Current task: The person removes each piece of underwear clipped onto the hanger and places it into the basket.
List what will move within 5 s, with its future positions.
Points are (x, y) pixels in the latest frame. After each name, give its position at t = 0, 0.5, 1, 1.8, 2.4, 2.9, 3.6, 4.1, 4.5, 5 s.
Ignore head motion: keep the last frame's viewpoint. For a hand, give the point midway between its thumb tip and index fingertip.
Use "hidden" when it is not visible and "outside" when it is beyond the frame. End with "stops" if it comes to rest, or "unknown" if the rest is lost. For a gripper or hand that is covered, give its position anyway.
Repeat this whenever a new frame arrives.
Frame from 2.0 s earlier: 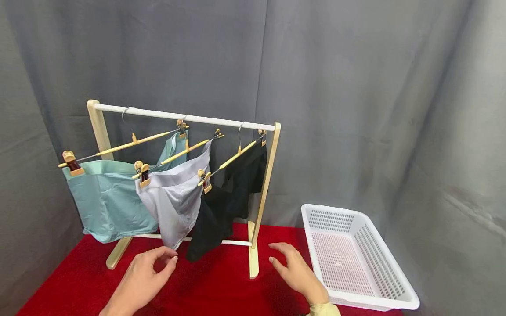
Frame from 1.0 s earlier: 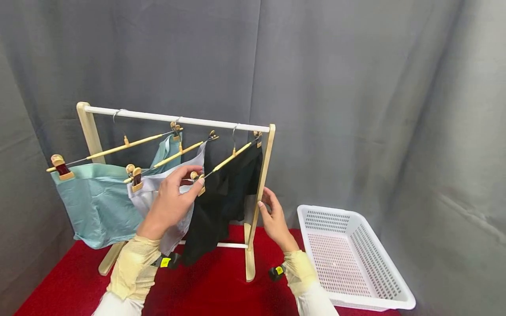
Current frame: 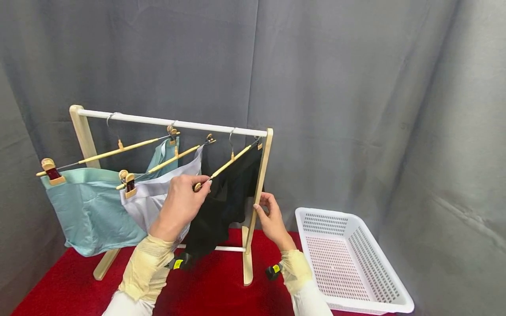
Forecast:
black underwear: (221, 202) (219, 199) (217, 192) (206, 221) (200, 243) (201, 248) (206, 251) (214, 259) (219, 263) (221, 262)
wooden clip hanger: (231, 162) (230, 160) (225, 148) (210, 180) (204, 208) (200, 216) (212, 223) (226, 231) (231, 235) (233, 234)
left hand: (214, 179) (214, 173) (209, 163) (190, 200) (179, 223) (173, 232) (182, 234) (197, 237) (202, 240) (204, 238)
right hand: (257, 198) (258, 198) (257, 195) (259, 195) (260, 194) (259, 194) (263, 200) (273, 209) (276, 217) (279, 217)

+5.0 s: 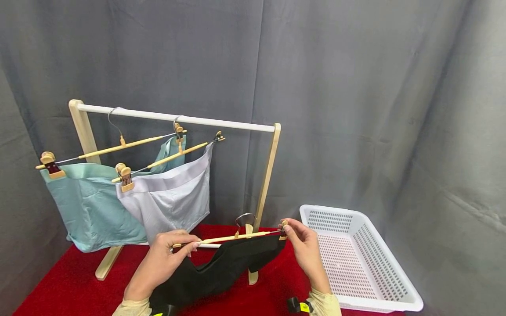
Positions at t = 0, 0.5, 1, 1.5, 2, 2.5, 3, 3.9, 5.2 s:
black underwear: (221, 266) (222, 267) (222, 267) (223, 268) (224, 271) (220, 280) stops
wooden clip hanger: (235, 237) (236, 236) (236, 235) (237, 236) (240, 237) (240, 236) (240, 234) (242, 237) (251, 238)
left hand: (205, 239) (205, 239) (205, 238) (206, 238) (208, 238) (208, 238) (210, 238) (212, 238) (211, 230)
right hand: (283, 220) (286, 219) (286, 219) (287, 220) (288, 221) (288, 219) (288, 217) (267, 225) (263, 235)

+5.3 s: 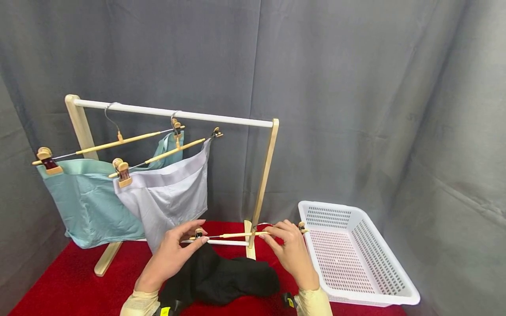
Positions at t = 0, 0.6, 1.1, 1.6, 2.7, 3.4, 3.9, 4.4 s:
left hand: (210, 227) (212, 231) (211, 235) (211, 235) (212, 235) (212, 227) (216, 235) (215, 242)
right hand: (263, 231) (262, 231) (262, 232) (262, 232) (262, 231) (261, 231) (256, 234) (249, 236)

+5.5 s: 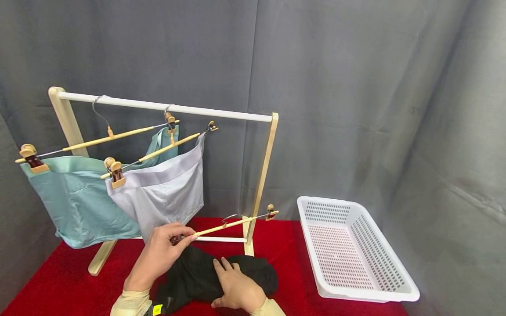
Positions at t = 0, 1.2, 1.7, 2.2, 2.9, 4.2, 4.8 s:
black underwear: (207, 277) (219, 277) (225, 276) (225, 278) (253, 257) (335, 239) (346, 269)
right hand: (215, 275) (236, 258) (241, 246) (235, 253) (263, 243) (340, 222) (342, 242)

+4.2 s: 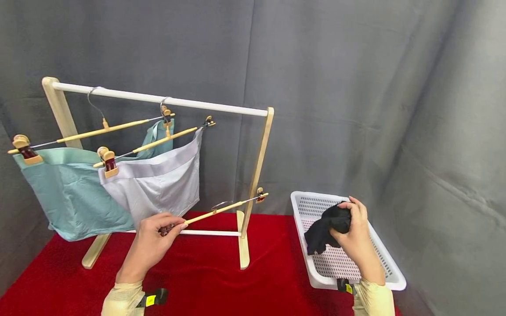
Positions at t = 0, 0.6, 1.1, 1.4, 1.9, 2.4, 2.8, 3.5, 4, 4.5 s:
black underwear: (327, 228) (337, 258) (336, 260) (337, 260) (339, 262) (340, 264) (347, 262) stops
wooden clip hanger: (215, 212) (215, 212) (215, 213) (216, 213) (214, 213) (214, 213) (213, 214) (197, 209) (190, 208) (189, 207)
left hand: (190, 222) (191, 221) (192, 223) (192, 223) (190, 223) (189, 222) (187, 224) (170, 223) (163, 222) (162, 223)
right hand: (332, 215) (333, 235) (333, 239) (334, 240) (337, 241) (338, 240) (332, 231) (291, 198) (260, 183) (255, 183)

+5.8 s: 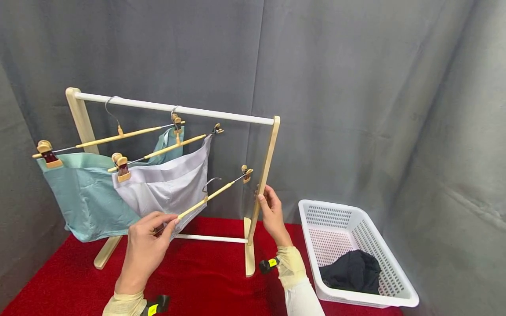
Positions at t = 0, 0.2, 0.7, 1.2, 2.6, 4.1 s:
wooden clip hanger: (206, 200) (213, 199) (212, 188) (213, 176) (220, 149) (227, 147)
left hand: (184, 216) (190, 214) (190, 204) (193, 192) (201, 164) (210, 164)

